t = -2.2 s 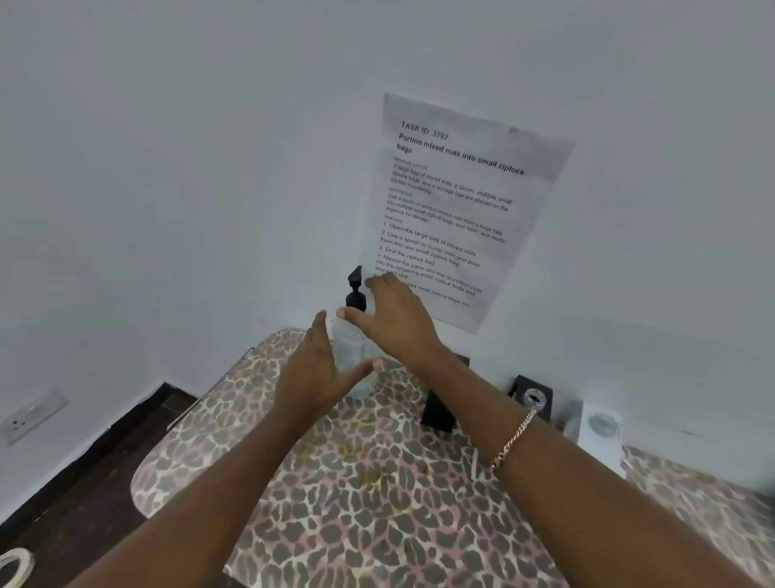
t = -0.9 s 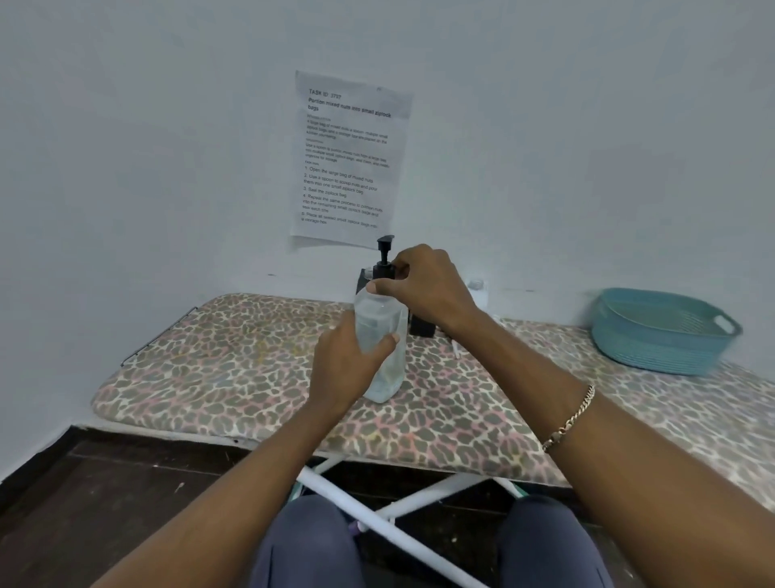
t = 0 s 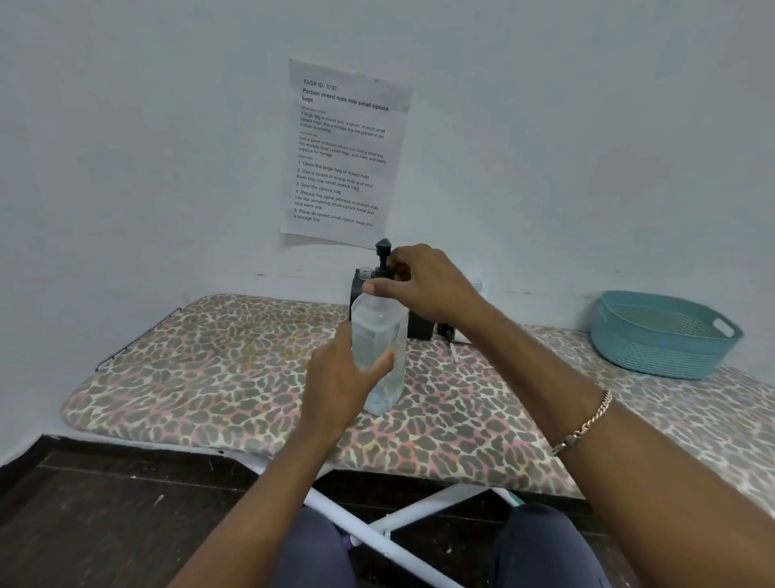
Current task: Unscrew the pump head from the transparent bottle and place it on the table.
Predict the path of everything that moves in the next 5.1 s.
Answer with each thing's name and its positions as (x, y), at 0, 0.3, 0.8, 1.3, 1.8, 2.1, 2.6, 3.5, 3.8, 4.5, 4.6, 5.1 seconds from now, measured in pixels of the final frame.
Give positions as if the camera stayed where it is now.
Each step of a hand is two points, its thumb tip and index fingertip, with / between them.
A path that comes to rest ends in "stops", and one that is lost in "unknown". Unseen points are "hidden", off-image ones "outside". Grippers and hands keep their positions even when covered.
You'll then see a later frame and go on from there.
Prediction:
left hand: (392, 344)/(361, 317) (392, 346)/(365, 322) (393, 344)/(364, 327) (398, 346)/(368, 329) (395, 345)/(366, 329) (396, 344)/(365, 328) (396, 345)/(365, 335) (396, 346)/(366, 333) (395, 347)/(365, 336) (397, 346)/(365, 331) (397, 347)/(365, 328) (399, 348)/(367, 335)
right hand: (368, 285)/(393, 287) (367, 285)/(377, 264) (366, 277)/(385, 245) (378, 272)/(380, 260) (391, 281)/(380, 264) (374, 280)/(391, 270) (377, 282)/(392, 267) (374, 276)/(386, 259) (391, 281)/(378, 263) (367, 286)/(392, 268) (376, 288)/(389, 270) (382, 292)/(387, 267)

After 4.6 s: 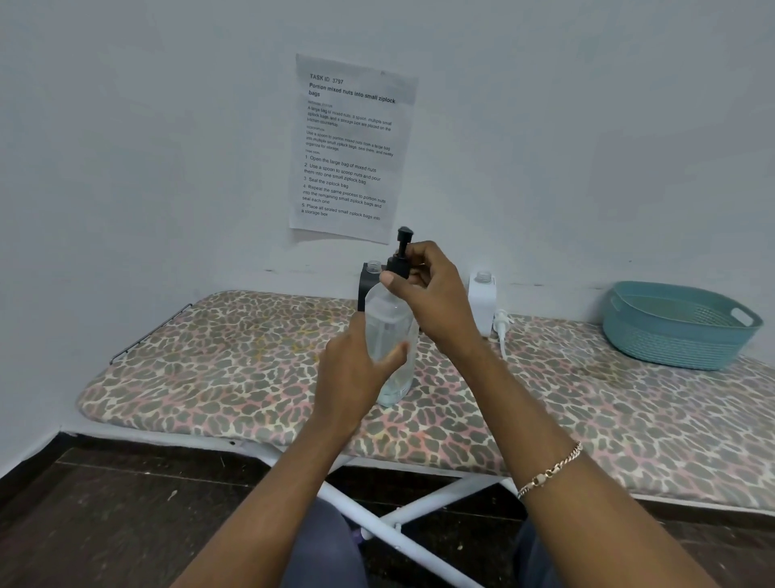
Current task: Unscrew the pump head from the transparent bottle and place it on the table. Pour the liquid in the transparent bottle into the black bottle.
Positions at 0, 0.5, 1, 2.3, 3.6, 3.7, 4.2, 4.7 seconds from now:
transparent plastic bottle: (391, 338) (392, 338) (393, 337) (380, 330) (380, 330) (380, 330) (390, 330) (367, 316)
black pump head with long tube: (400, 257) (396, 257) (398, 254) (310, 148) (267, 320) stops
left hand: (407, 336)/(374, 318) (408, 338)/(376, 325) (410, 337)/(376, 320) (311, 273)/(309, 272) (269, 335)/(258, 348) (302, 316)/(288, 332) (424, 336)/(377, 302) (383, 321)/(352, 303)
right hand: (385, 277)/(398, 259) (390, 280)/(395, 256) (385, 277)/(394, 250) (297, 170)/(317, 154) (263, 278)/(274, 264) (266, 257)/(289, 246) (386, 272)/(402, 253) (390, 254)/(395, 264)

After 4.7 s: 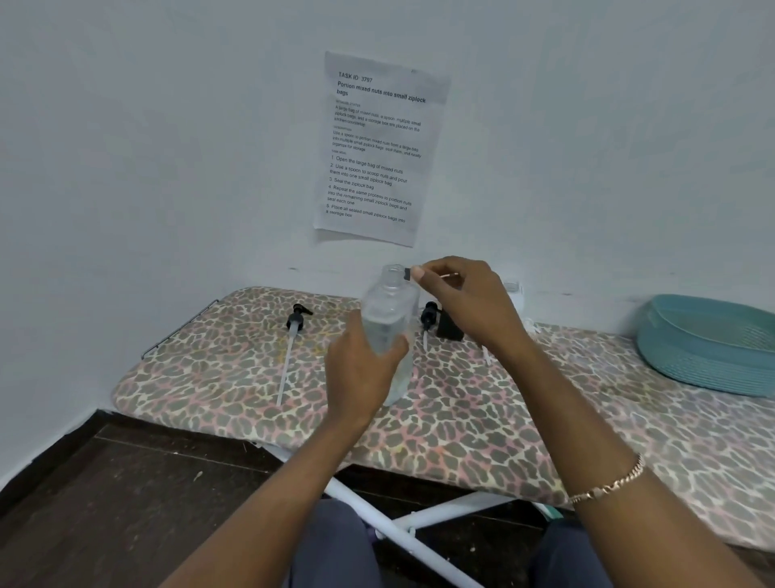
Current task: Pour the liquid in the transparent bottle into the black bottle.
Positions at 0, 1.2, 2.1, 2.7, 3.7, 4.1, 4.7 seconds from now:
transparent plastic bottle: (389, 330) (344, 328) (404, 348) (429, 344) (430, 343) (418, 339) (412, 338)
black square bottle: hidden (398, 292) (491, 377) stops
left hand: (405, 333)/(374, 313) (361, 332)/(331, 316) (416, 357)/(384, 337) (434, 361)/(409, 325) (416, 382)/(406, 337) (409, 377)/(404, 330) (400, 369)/(403, 326)
right hand: (415, 268)/(420, 276) (392, 294)/(413, 294) (483, 383)/(500, 359) (482, 390)/(506, 356) (478, 390)/(500, 357) stops

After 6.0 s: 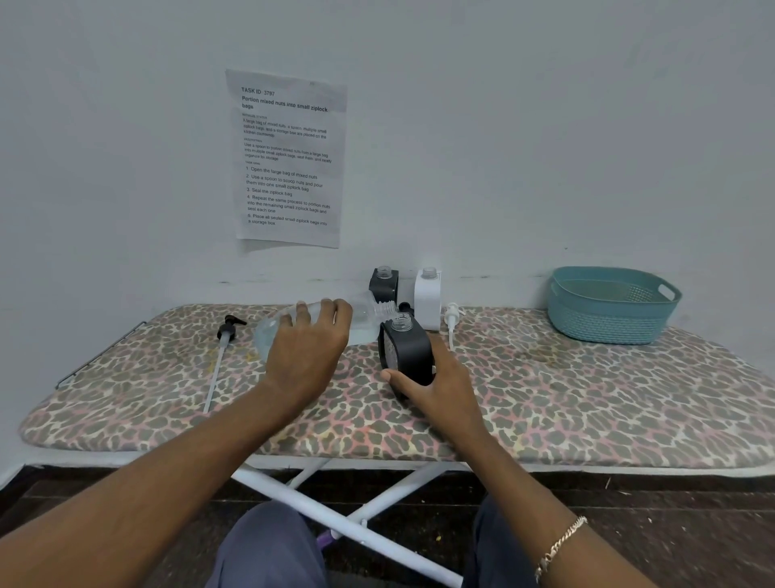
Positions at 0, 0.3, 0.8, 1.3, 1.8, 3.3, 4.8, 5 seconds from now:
right hand: (383, 369)/(407, 334) (394, 367)/(407, 335) (395, 367)/(407, 335) stops

